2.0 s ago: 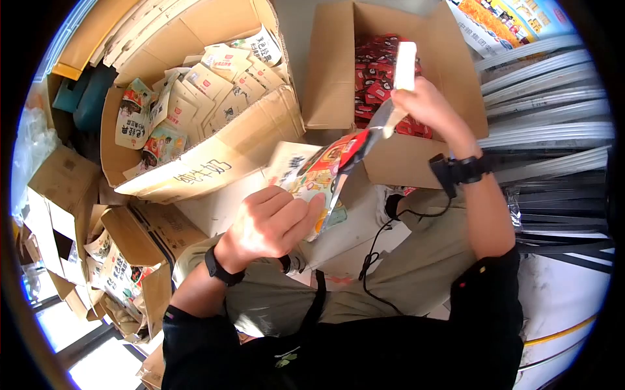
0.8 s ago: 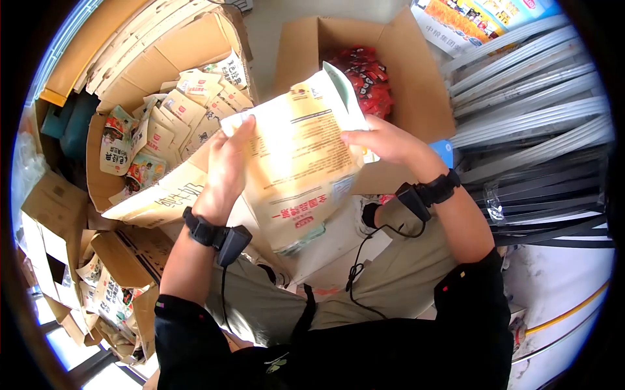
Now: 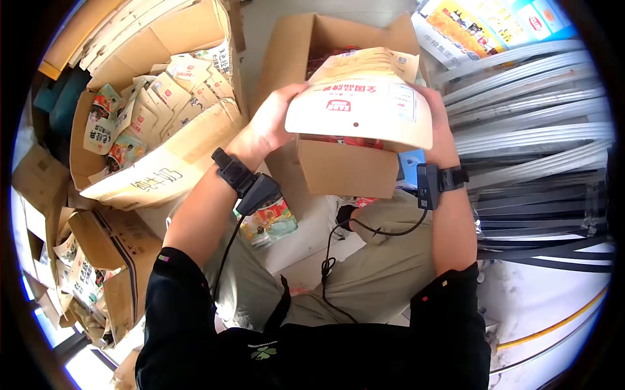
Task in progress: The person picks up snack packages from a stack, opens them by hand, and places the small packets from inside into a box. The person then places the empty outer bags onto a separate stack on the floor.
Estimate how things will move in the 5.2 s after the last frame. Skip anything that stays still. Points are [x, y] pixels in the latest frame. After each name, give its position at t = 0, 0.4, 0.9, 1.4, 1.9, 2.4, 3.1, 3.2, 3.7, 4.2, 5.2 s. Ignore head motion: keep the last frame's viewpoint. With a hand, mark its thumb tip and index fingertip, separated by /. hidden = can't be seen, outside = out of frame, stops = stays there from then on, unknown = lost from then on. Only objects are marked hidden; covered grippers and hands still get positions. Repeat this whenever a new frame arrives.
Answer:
beige printed snack bag: [361, 99] [301, 115] [239, 141] [193, 157] [220, 209] [230, 195] [255, 217] [250, 217] [248, 227] [242, 206] [256, 196]
left hand: [307, 80]/[323, 87] [268, 122]/[277, 112] [216, 157]/[221, 141] [224, 205]/[200, 143] [200, 181]/[208, 170] [187, 177]/[191, 164] [170, 188]/[166, 189] [169, 189]/[166, 190] [169, 195]/[166, 195] [166, 197]/[165, 199] [173, 202]/[170, 194]
right hand: [404, 116]/[400, 84] [355, 97]/[337, 90] [296, 91]/[288, 90] [203, 168]/[213, 168] [226, 146]/[228, 148] [264, 153]/[262, 150] [260, 192]/[256, 190] [253, 193]/[250, 188] [241, 216]/[241, 212] [240, 234]/[244, 235] [247, 231]/[250, 229]

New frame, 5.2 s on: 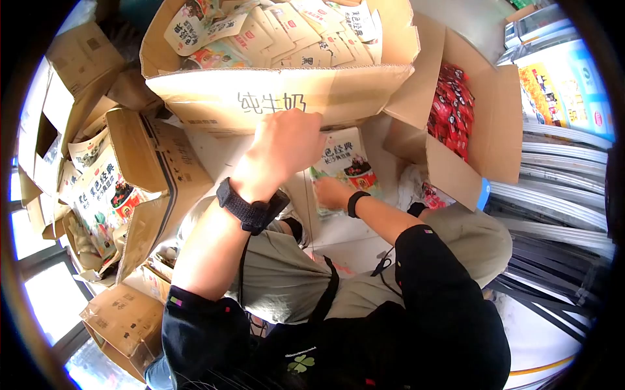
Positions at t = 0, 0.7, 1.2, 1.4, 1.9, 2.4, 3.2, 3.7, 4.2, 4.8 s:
beige printed snack bag: [342, 164] [338, 173] [335, 177] [334, 179] [335, 176] [342, 179] stops
beige printed snack bag: [249, 41] [249, 41] [249, 41] [249, 41] [249, 41] [249, 41] [249, 41] [249, 41] [245, 46] outside
left hand: [319, 137]/[310, 126] [317, 136]/[304, 131] [315, 139]/[304, 134] [314, 141]/[305, 134] [315, 140]/[306, 133] [325, 114]/[316, 110] [373, 144]/[373, 102] [296, 94]/[277, 70] [289, 109]/[274, 83] [297, 91]/[276, 69]
right hand: [324, 196]/[326, 194] [348, 164]/[349, 144] [327, 165]/[330, 135] [330, 165]/[338, 134] [332, 157]/[351, 130] [338, 138]/[340, 138] [334, 120]/[327, 112] outside [245, 43]/[242, 42] outside

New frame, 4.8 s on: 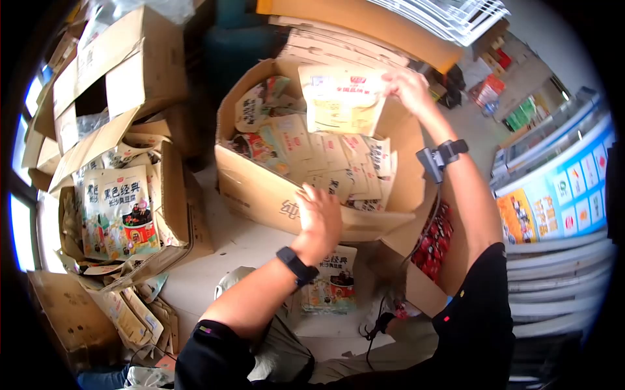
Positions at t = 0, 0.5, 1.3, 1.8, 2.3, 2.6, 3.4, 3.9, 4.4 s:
beige printed snack bag: [343, 99] [487, 252] [420, 266] [405, 276] [419, 249] [403, 247] [392, 266] [401, 280] [406, 278]
left hand: [336, 216]/[325, 193] [415, 246]/[422, 215] [400, 216]/[396, 226] [412, 263]/[411, 257] [400, 216]/[404, 217] [403, 237]/[398, 238] [410, 257]/[406, 254] [415, 263]/[407, 262] [419, 263]/[410, 262]
right hand: [393, 76]/[383, 76] [553, 211]/[540, 197] [473, 279]/[464, 291] [417, 262]/[413, 262] [463, 237]/[449, 231] [445, 251]/[445, 228] [420, 245]/[422, 253] [421, 253]/[422, 259] [424, 251]/[422, 260]

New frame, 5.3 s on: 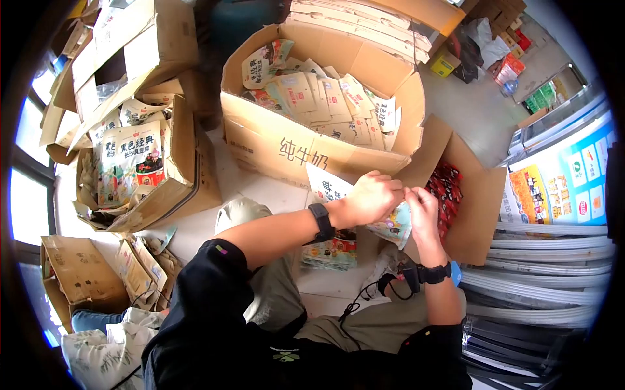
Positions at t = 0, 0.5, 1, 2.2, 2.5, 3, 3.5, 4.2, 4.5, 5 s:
beige printed snack bag: [369, 212] [381, 218] [361, 214] [381, 206] [380, 200] [386, 203] [393, 204] [406, 205] [405, 213] [411, 222]
left hand: [392, 202]/[394, 197] [397, 203]/[391, 200] [391, 213]/[393, 207] [386, 205]/[388, 198] [387, 201]/[386, 197] [389, 197]/[388, 194] [380, 206]/[383, 201] [389, 211]/[390, 206] [387, 211]/[388, 207] [382, 227]/[382, 221]
right hand: [405, 187]/[403, 196] [405, 191]/[408, 199] [406, 189]/[407, 199] [406, 181]/[414, 194] [406, 178]/[412, 189] [401, 188]/[406, 194] [410, 187]/[410, 191] [416, 186]/[420, 194] [413, 197]/[419, 205] [442, 188]/[441, 196]

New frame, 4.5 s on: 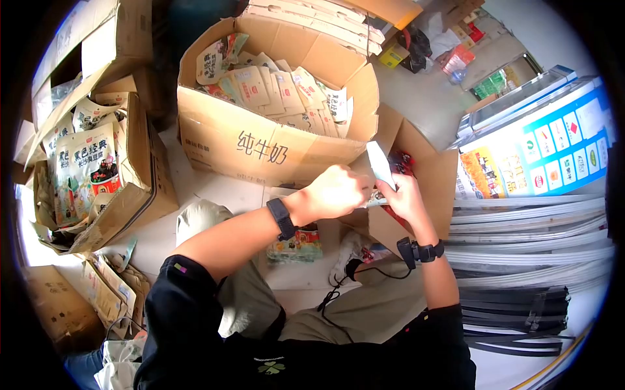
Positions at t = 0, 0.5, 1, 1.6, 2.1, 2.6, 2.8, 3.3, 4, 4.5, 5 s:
beige printed snack bag: [373, 195] [379, 203] [380, 206] [369, 216] [373, 181] [411, 193] [430, 188] [430, 189] [391, 194] [385, 185] [395, 164]
left hand: [356, 194]/[357, 190] [354, 209]/[353, 204] [355, 216]/[355, 208] [354, 198]/[362, 193] [364, 138]/[361, 149] [402, 150]/[408, 161] [420, 161]/[421, 170] [420, 172]/[424, 167] [369, 182]/[373, 168] [353, 156]/[351, 153] [368, 144]/[368, 133]
right hand: [379, 180]/[384, 186] [405, 169]/[404, 177] [397, 186]/[399, 193] [408, 190]/[419, 174] [405, 199]/[393, 188] [431, 196]/[421, 195] [450, 201]/[444, 196] [451, 197]/[443, 192] [435, 182]/[427, 181] [436, 186]/[429, 181] [430, 209]/[422, 199]

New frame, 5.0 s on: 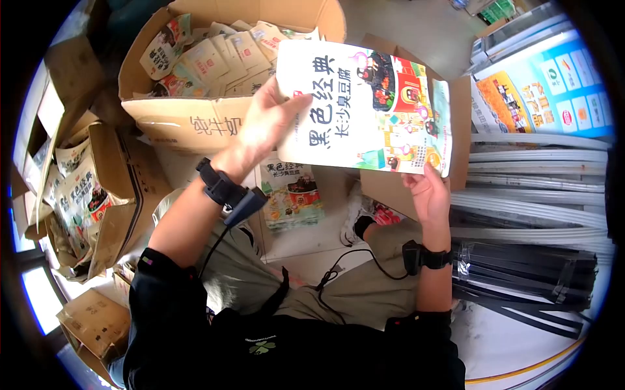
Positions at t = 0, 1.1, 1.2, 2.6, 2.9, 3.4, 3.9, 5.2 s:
beige printed snack bag: [363, 109] [348, 137] [340, 135] [290, 186] stops
left hand: [310, 94]/[312, 77] [300, 102]/[301, 82] [292, 100]/[287, 80] [263, 91]/[262, 81] [260, 90]/[259, 82] [259, 91]/[259, 83] [262, 94]/[263, 84] [260, 93]/[265, 84]
right hand: [428, 162]/[417, 149] [402, 163]/[397, 150] [394, 161]/[389, 150] [298, 208]/[296, 209] [297, 212]/[296, 210] [299, 215]/[298, 212] [300, 215]/[299, 213] [298, 200]/[301, 200]

